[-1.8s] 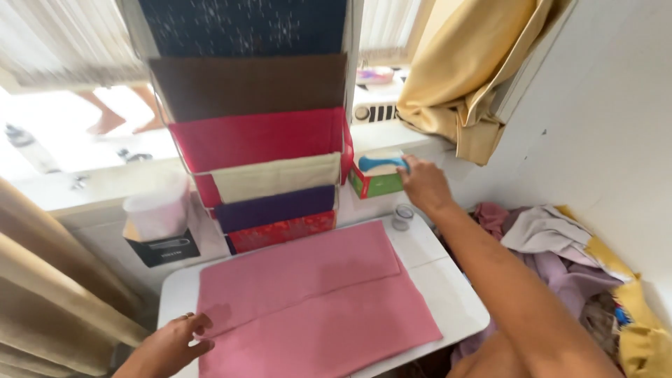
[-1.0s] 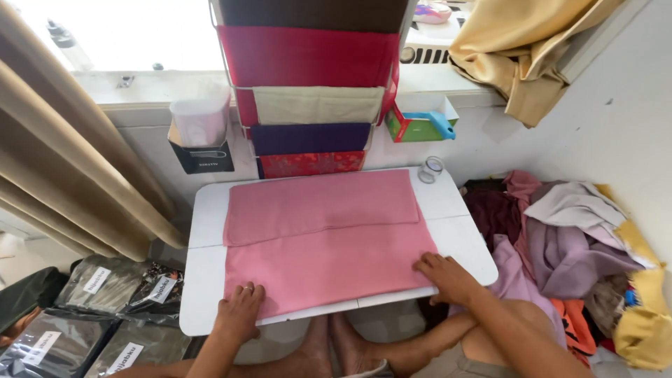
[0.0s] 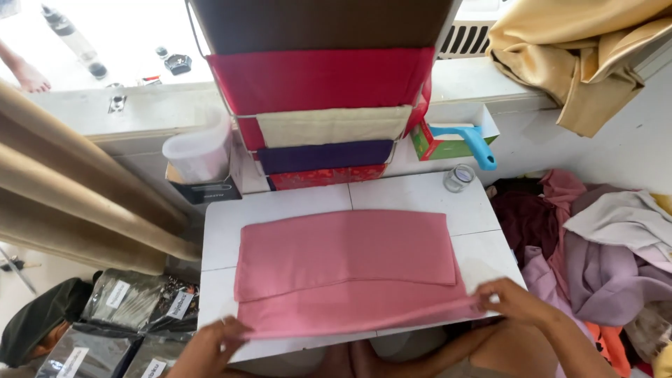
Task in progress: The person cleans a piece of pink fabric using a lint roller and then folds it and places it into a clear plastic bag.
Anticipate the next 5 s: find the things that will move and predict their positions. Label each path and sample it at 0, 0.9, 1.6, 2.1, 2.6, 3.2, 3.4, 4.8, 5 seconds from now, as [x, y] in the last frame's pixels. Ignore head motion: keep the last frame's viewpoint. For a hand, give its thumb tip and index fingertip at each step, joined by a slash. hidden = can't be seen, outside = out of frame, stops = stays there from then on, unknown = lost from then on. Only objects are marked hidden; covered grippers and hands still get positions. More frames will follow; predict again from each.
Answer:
pink fabric: [352, 273] [352, 250] [338, 263] stops
blue-handled lint roller: [468, 139] [468, 139] [468, 139] [456, 130] [447, 264] [441, 239] [430, 218] [315, 250] [258, 261]
left hand: [245, 337]/[256, 333] [254, 243]/[260, 227] [295, 282]/[274, 243] [285, 282]/[268, 251] [289, 283]/[270, 252] [289, 280]/[272, 250] [286, 280]/[267, 249] [226, 280]/[216, 261] [221, 287]/[216, 266]
right hand: [475, 304]/[480, 313] [441, 215]/[445, 201] [393, 249]/[398, 212] [467, 139]/[471, 113] [456, 279]/[455, 262] [450, 248]/[448, 235] [442, 228]/[433, 213] [332, 248]/[315, 248] [271, 260]/[254, 260]

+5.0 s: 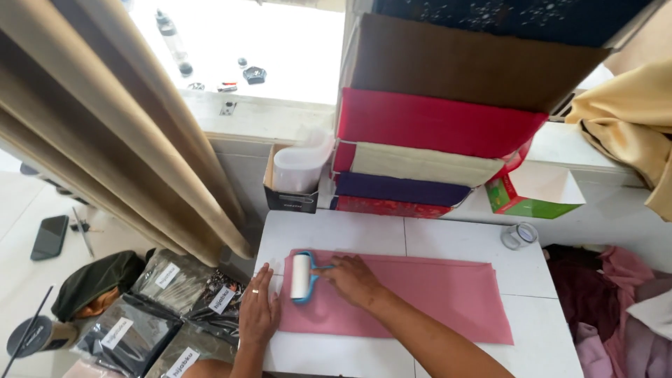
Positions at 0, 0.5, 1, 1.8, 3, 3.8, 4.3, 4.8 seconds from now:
blue-handled lint roller: [311, 274] [391, 281] [473, 291] [470, 318] [371, 279] [342, 270] [473, 272] [531, 191]
left hand: [273, 292]/[271, 270] [288, 296]/[293, 279] [286, 291]/[291, 272] [276, 303]/[275, 279] [277, 299]/[274, 279] [324, 325]/[304, 293] [320, 308]/[302, 283] [304, 264]/[311, 240]
right hand: [325, 276]/[308, 273] [414, 288]/[396, 277] [499, 302]/[483, 289] [495, 329]/[482, 323] [387, 288]/[375, 287] [363, 272]/[345, 266] [509, 290]/[491, 269] [545, 198]/[561, 177]

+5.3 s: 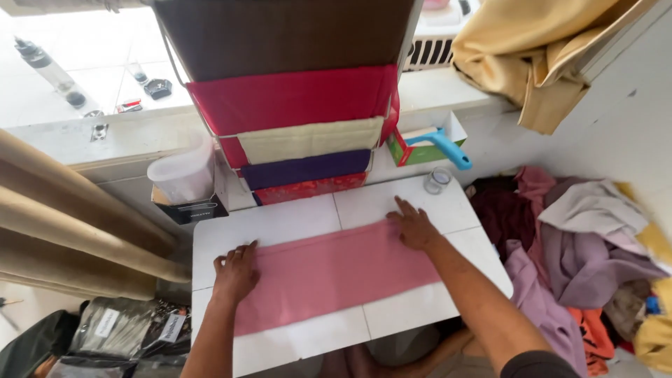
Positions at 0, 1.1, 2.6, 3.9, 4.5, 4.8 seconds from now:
blue-handled lint roller: [439, 143] [439, 143] [431, 133] [416, 237] [323, 261] [258, 278]
left hand: [254, 273]/[254, 243] [257, 346]/[250, 334] [273, 310]/[252, 276] [273, 311]/[252, 275] [227, 308]/[208, 290] [228, 309]/[208, 288]
right hand: [405, 235]/[389, 214] [426, 306]/[425, 284] [438, 147]/[439, 129] [434, 238]/[422, 226] [334, 262]/[323, 253] [267, 277]/[249, 274]

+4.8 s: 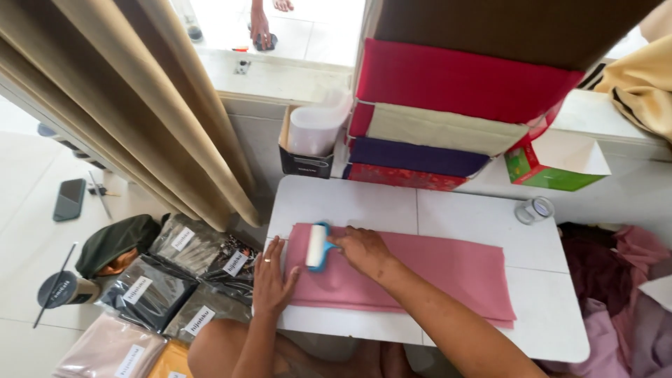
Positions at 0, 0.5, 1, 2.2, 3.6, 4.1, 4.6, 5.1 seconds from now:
blue-handled lint roller: [323, 247] [313, 245] [426, 262] [512, 302] [602, 174] [582, 173] stops
left hand: [297, 266]/[283, 241] [305, 274]/[291, 240] [313, 277]/[307, 249] [313, 281]/[307, 255] [351, 260]/[337, 230] [350, 260]/[334, 230] [355, 265]/[341, 237] [435, 266]/[418, 237]
right hand: [340, 249]/[323, 241] [329, 248]/[313, 236] [454, 273]/[441, 256] [544, 314]/[524, 294] [605, 214]/[634, 187] [614, 184]/[651, 158] [477, 276]/[493, 277] [506, 279]/[511, 275]

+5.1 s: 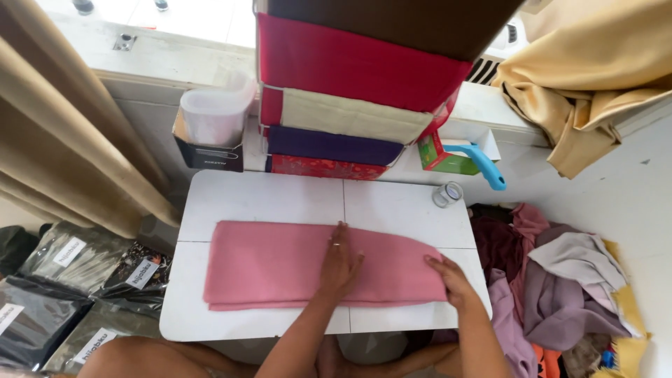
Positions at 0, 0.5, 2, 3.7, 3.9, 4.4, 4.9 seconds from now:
blue-handled lint roller: [472, 156] [472, 156] [472, 156] [461, 167] [372, 259] [358, 240] [364, 266]
left hand: [361, 252]/[344, 224] [301, 231]/[328, 236] [321, 283]/[303, 242] unknown
right hand: [425, 257]/[430, 254] [339, 251]/[346, 236] [333, 253]/[345, 218] [467, 202]/[477, 176] [382, 278]/[380, 256] [368, 250]/[361, 232] [378, 269]/[371, 252]

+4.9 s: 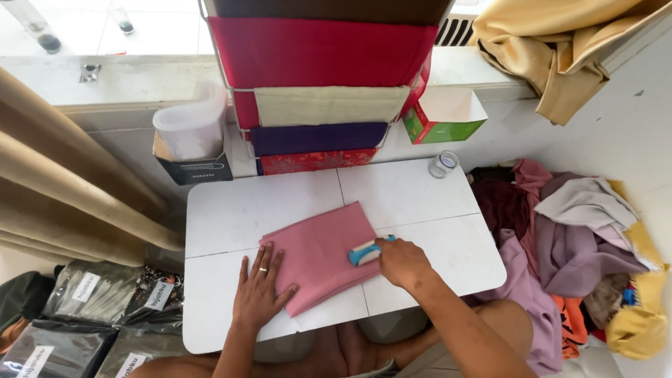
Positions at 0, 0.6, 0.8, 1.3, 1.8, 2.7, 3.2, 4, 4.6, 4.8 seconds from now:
blue-handled lint roller: [372, 252] [329, 276] [356, 264] [314, 280] [296, 289] [309, 223] [304, 226] [385, 201] [462, 104] [443, 118]
left hand: [297, 286]/[281, 248] [302, 304]/[288, 262] [302, 304]/[288, 262] [274, 288]/[264, 257] [259, 283]/[251, 258] [283, 290]/[281, 272] [277, 286]/[268, 264] [283, 286]/[279, 268] [281, 243]/[265, 217] [282, 244]/[281, 216]
right hand: [386, 253]/[376, 237] [352, 275]/[333, 263] [380, 261]/[359, 253] [347, 278]/[323, 267] [324, 289]/[304, 278] [329, 227]/[314, 219] [322, 222]/[305, 221] [405, 201]/[390, 192] [476, 121]/[480, 103] [451, 125]/[463, 105]

